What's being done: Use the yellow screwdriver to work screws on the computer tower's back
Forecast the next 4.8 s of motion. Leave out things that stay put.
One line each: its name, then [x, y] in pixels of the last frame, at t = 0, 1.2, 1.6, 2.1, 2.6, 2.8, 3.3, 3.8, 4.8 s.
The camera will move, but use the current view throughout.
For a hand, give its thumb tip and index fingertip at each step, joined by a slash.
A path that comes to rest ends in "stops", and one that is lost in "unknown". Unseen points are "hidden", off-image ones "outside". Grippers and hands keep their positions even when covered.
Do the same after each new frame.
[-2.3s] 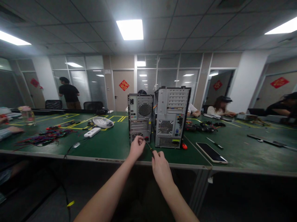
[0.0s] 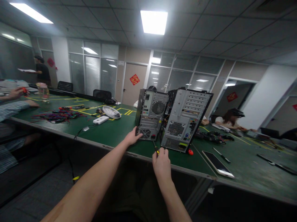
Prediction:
right hand: [157, 152]/[157, 152] [161, 154]/[161, 154] [163, 158]/[161, 152] [161, 156]/[160, 154] [162, 155]/[161, 152] [161, 155]/[161, 152] [162, 156]/[160, 152] [161, 157]/[160, 154] [157, 157]/[158, 158]

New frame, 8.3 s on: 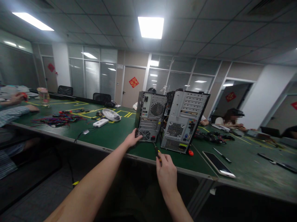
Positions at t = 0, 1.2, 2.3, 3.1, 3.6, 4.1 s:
right hand: [159, 157]/[158, 153] [159, 157]/[158, 153] [159, 156]/[159, 157] [161, 160]/[160, 160] stops

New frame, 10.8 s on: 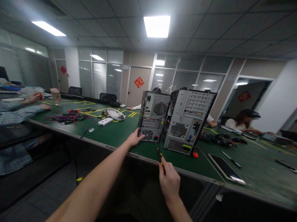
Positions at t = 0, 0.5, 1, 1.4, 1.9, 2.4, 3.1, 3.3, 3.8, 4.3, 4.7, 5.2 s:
right hand: [160, 164]/[161, 158] [159, 164]/[162, 159] [161, 165]/[160, 155] [163, 166]/[162, 158] [163, 167]/[164, 163] [164, 168]/[165, 163] [164, 167]/[165, 162] [164, 167]/[164, 160] [163, 167]/[163, 160] [163, 166]/[165, 161] [163, 167]/[163, 161] [161, 168]/[161, 160]

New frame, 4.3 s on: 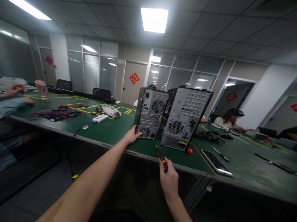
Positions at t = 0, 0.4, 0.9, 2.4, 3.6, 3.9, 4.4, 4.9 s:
right hand: [161, 162]/[162, 158] [160, 163]/[160, 157] [159, 164]/[158, 157] [159, 164]/[159, 158] [158, 162]/[159, 157] [158, 160]/[159, 160] [160, 153]/[162, 159] [158, 153]/[161, 158]

